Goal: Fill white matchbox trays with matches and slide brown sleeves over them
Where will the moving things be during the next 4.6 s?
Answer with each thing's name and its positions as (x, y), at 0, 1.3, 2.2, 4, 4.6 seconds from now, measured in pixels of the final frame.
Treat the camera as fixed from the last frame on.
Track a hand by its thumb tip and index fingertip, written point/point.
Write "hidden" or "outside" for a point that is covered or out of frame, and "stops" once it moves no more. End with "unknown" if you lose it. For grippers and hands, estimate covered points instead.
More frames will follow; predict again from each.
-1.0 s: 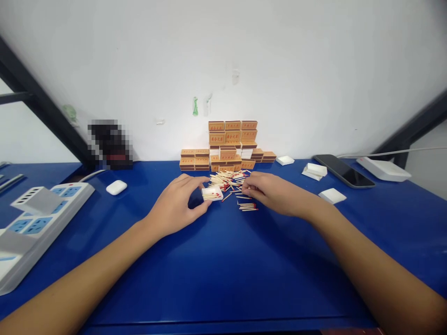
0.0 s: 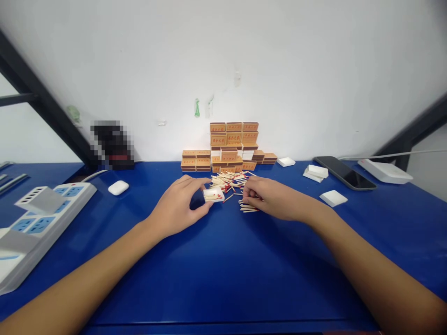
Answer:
white matchbox tray: (214, 195) (213, 193) (213, 194) (224, 211) (228, 215)
left hand: (210, 201)/(213, 181) (209, 199)/(213, 179) (209, 200)/(213, 180) (220, 217)/(225, 196) (224, 223)/(229, 206)
right hand: (245, 197)/(250, 203) (247, 183)/(249, 190) (245, 193)/(247, 201) (242, 209)/(255, 213) (244, 208)/(252, 213)

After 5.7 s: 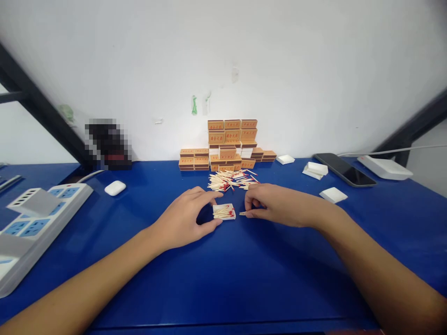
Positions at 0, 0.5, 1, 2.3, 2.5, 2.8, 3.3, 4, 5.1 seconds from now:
small bunch of red-tipped matches: (244, 214) (234, 205) hidden hidden hidden hidden hidden hidden hidden
single red-tipped match: hidden (245, 214) (245, 214) (229, 205) hidden hidden hidden hidden hidden
right hand: (245, 214)/(251, 216) (234, 205)/(241, 212) (244, 201)/(246, 205) (236, 205)/(238, 210) (232, 209)/(230, 214) (227, 211)/(224, 215) (228, 213)/(219, 221) (232, 213)/(223, 220) (230, 210)/(227, 215)

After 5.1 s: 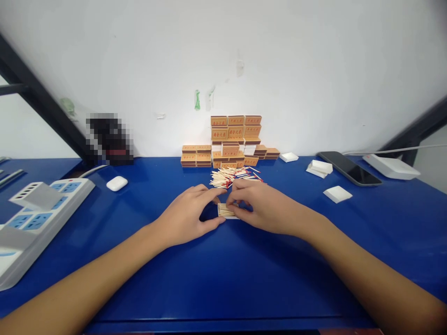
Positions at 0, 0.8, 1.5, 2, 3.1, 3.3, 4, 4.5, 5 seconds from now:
pinch of red-tipped matches: hidden hidden hidden (260, 190) (242, 184) (225, 198) (226, 208) hidden hidden
right hand: (232, 207)/(229, 213) (233, 209)/(232, 214) (240, 192)/(244, 197) (260, 196)/(258, 184) (243, 185)/(250, 191) (226, 199)/(232, 206) (226, 208)/(228, 212) (239, 208)/(240, 210) (234, 202)/(238, 207)

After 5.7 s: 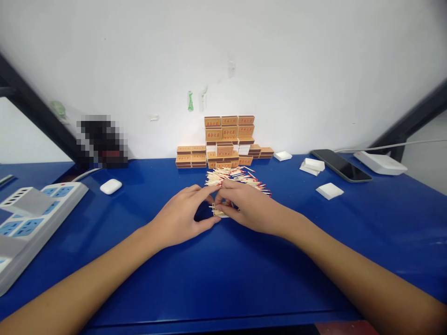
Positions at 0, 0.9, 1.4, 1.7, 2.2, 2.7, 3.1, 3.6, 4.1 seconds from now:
single red-tipped match: hidden hidden (238, 208) (241, 194) (232, 195) (220, 200) hidden hidden hidden
right hand: (219, 205)/(219, 212) (221, 211)/(221, 213) (245, 207)/(246, 210) (245, 193)/(249, 198) (236, 196)/(232, 205) (223, 199)/(222, 206) (228, 193)/(227, 196) (255, 199)/(260, 192) (255, 201)/(267, 199)

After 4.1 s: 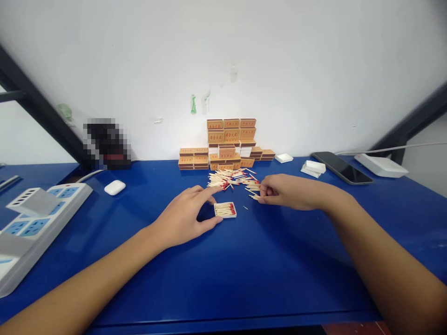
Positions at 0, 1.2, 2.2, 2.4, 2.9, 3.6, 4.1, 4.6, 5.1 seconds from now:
pinch of red-tipped matches: (257, 197) (227, 210) (220, 213) hidden hidden hidden hidden hidden hidden
right hand: (257, 202)/(270, 200) (234, 213)/(236, 212) (225, 213)/(225, 215) (230, 208)/(231, 213) (226, 211)/(225, 214) (227, 210)/(229, 214) (229, 209)/(230, 215) (236, 207)/(238, 211) (256, 192)/(264, 193)

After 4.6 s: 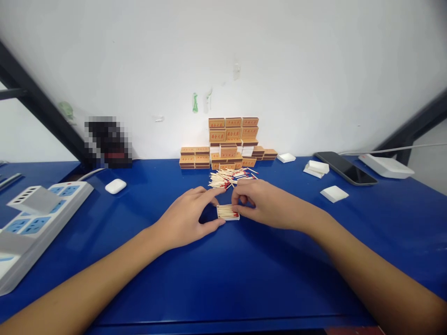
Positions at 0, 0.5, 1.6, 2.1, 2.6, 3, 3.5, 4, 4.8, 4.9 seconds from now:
few red-tipped matches: hidden (261, 203) (263, 203) (233, 210) (230, 203) hidden hidden hidden hidden hidden
right hand: (238, 207)/(239, 211) (257, 192)/(266, 193) (266, 206)/(270, 207) (237, 211)/(238, 211) (239, 211)/(241, 213) (235, 209)/(237, 214) (230, 207)/(231, 212) (232, 212)/(235, 216) (230, 209)/(230, 214) (230, 214)/(228, 218)

